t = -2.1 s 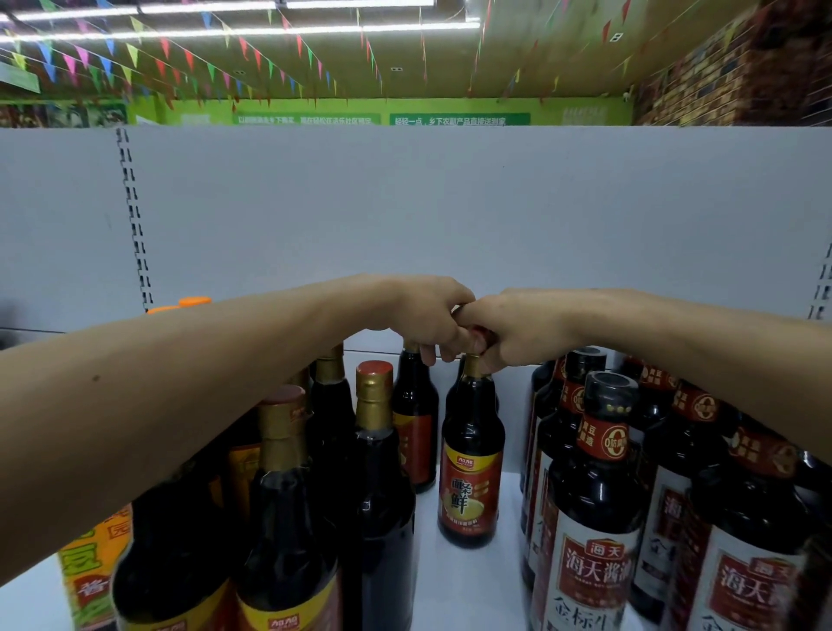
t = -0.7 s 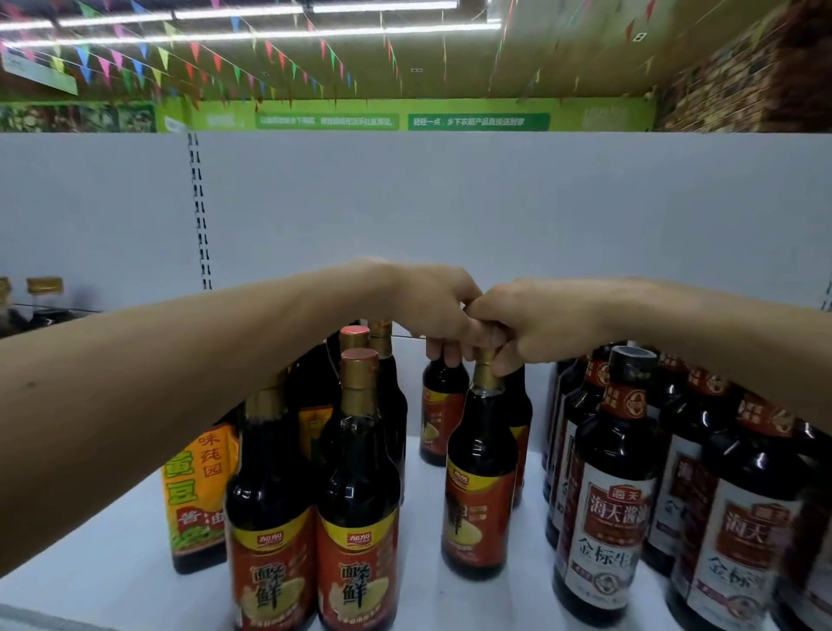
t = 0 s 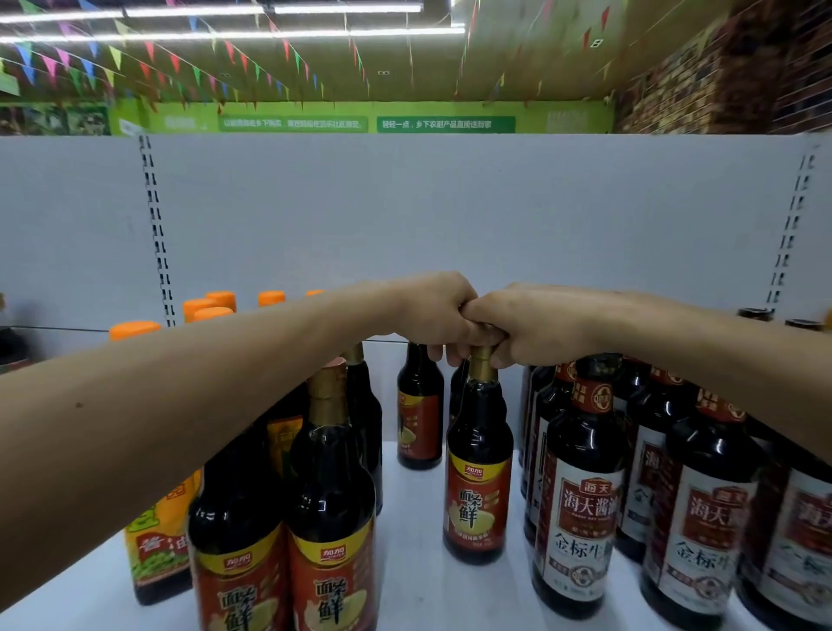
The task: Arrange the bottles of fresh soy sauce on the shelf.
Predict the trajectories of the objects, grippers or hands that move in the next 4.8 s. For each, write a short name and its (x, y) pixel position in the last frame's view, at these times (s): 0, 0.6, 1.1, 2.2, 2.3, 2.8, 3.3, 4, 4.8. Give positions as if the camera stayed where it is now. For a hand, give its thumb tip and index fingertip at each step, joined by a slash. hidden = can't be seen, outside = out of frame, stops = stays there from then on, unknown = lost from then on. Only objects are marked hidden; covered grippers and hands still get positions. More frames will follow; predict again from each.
red-label fresh soy sauce bottle: (477, 464) (466, 427) stops
red-label fresh soy sauce bottle: (330, 514) (330, 514) (332, 525) (465, 510) (470, 510) (471, 510) (476, 510) (484, 511) (498, 487)
left hand: (494, 334)/(473, 348) (433, 327)/(422, 334) (357, 357)/(346, 370) (485, 352)/(480, 363) (489, 354)/(482, 363) (497, 354)/(482, 363) (491, 352)/(485, 365) (497, 342)/(484, 356) (386, 305)/(386, 311)
right hand: (490, 356)/(464, 348) (427, 346)/(422, 341) (296, 406)/(336, 392) (435, 382)/(450, 394) (441, 383)/(459, 391) (429, 386)/(447, 388) (444, 386)/(458, 390) (437, 379)/(475, 385) (383, 330)/(385, 317)

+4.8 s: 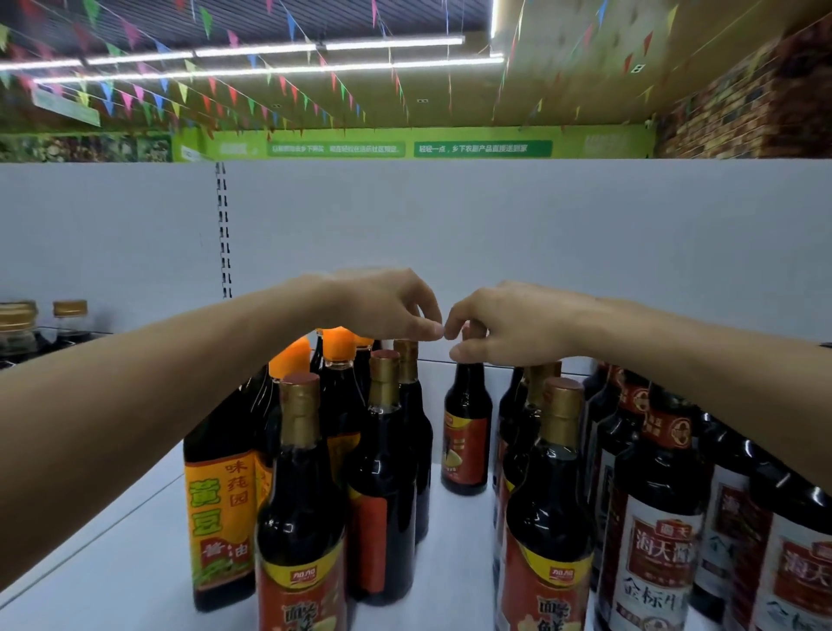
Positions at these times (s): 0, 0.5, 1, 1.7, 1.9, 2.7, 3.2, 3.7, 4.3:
red-label fresh soy sauce bottle: (417, 445) (416, 441) (438, 443) (449, 443) (448, 437) (454, 438) (452, 438) (449, 450) (449, 450)
red-label fresh soy sauce bottle: (382, 488) (382, 488) (382, 488) (382, 488) (382, 488) (382, 488) (382, 488) (383, 490) (425, 489)
left hand: (448, 325)/(445, 331) (419, 334)/(414, 335) (443, 339)/(444, 339) (457, 340)/(458, 337) (452, 339)/(459, 330) (453, 339)/(470, 330) (451, 328)/(459, 320) (395, 342)/(394, 353) (433, 357)/(429, 359)
right hand: (445, 350)/(444, 337) (411, 362)/(412, 347) (416, 365)/(436, 356) (434, 364)/(464, 356) (443, 361)/(439, 347) (451, 354)/(471, 343) (440, 347)/(459, 332) (363, 385)/(388, 373) (421, 379)/(421, 363)

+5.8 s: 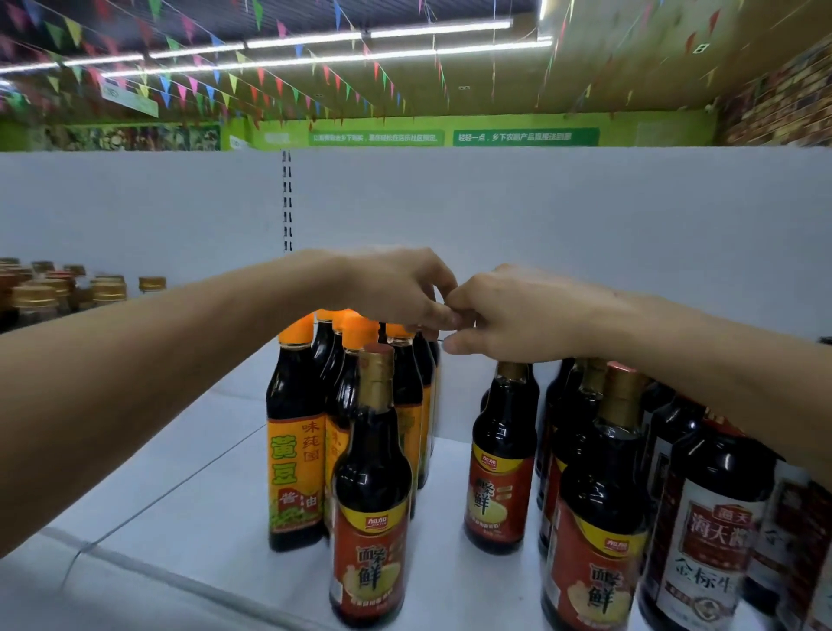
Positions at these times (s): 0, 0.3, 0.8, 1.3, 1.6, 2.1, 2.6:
red-label fresh soy sauce bottle: (372, 497) (370, 497) (374, 499) (452, 502) (477, 497) (480, 485) hidden
left hand: (465, 318)/(461, 326) (409, 328)/(413, 329) (395, 340)/(402, 351) (486, 341)/(489, 352) (504, 334)/(508, 370) (483, 443)/(495, 416) unknown
right hand: (441, 341)/(469, 340) (384, 367)/(413, 355) (354, 376)/(387, 377) (441, 373)/(479, 378) (466, 372)/(500, 380) (477, 454)/(504, 374) unknown

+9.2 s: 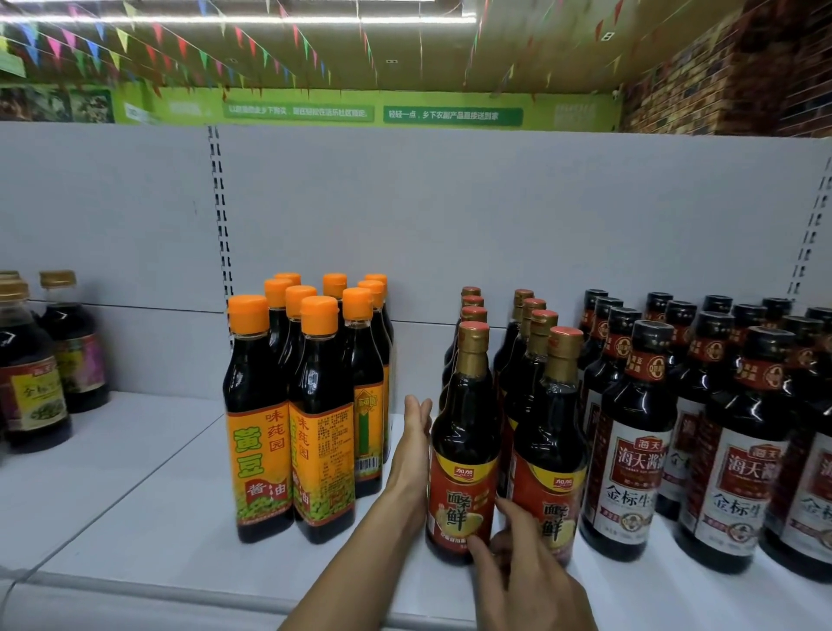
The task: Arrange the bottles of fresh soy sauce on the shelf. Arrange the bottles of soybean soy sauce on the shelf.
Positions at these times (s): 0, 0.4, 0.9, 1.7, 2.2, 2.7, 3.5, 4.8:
orange-capped soybean soy sauce bottle: (257, 423) (257, 423) (257, 423) (257, 423) (257, 423) (245, 423) (186, 398) (227, 350)
left hand: (417, 388)/(434, 399) (426, 416)/(470, 430) (424, 423)/(469, 434) (409, 458)/(409, 436) (300, 478)/(313, 472) (253, 482)/(232, 443) (184, 451)/(196, 411) (226, 386)/(227, 355)
right hand: (445, 580)/(480, 511) (453, 576)/(487, 512) (463, 574)/(490, 515) (429, 566)/(423, 543) (318, 548)/(306, 523) (225, 513)/(262, 459) (171, 482)/(197, 446) (219, 419)/(238, 402)

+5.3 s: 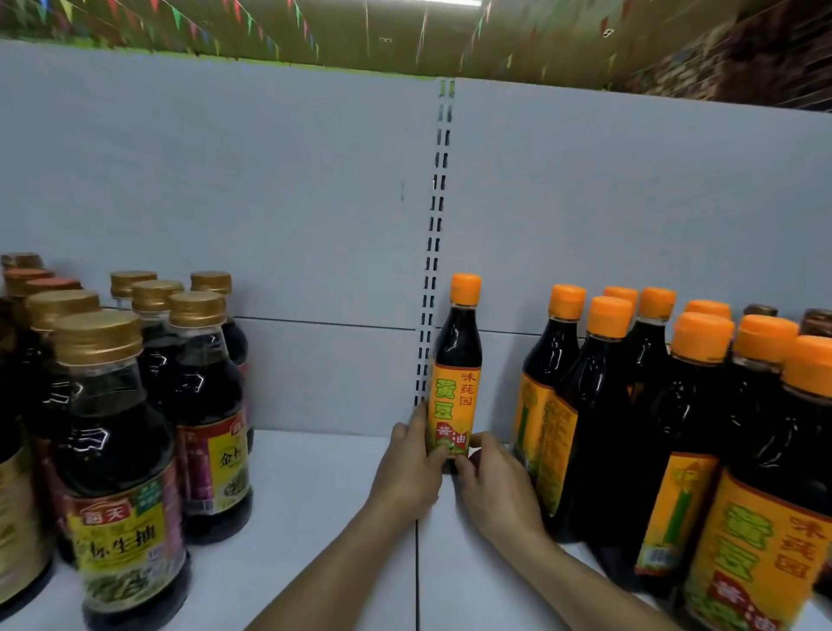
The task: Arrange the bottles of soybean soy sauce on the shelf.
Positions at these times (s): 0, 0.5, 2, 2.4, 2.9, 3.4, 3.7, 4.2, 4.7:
orange-capped soybean soy sauce bottle: (456, 375) (456, 369) (501, 382) stops
orange-capped soybean soy sauce bottle: (546, 377) (546, 377) (546, 377) (545, 384) (527, 397) (480, 406) (463, 397) stops
left hand: (442, 437)/(433, 395) (427, 448)/(423, 419) (496, 434)/(496, 416) (540, 420)/(528, 392) (524, 421)/(499, 397) (470, 433)/(469, 399) (448, 421)/(442, 383) (451, 440)/(444, 401) (457, 444)/(454, 420)
right hand: (460, 450)/(462, 441) (462, 443)/(464, 433) (491, 493)/(507, 435) (538, 511)/(527, 461) (516, 515)/(533, 448) (480, 500)/(490, 452) (459, 495)/(471, 445) (457, 487)/(465, 435) (462, 485)/(464, 431)

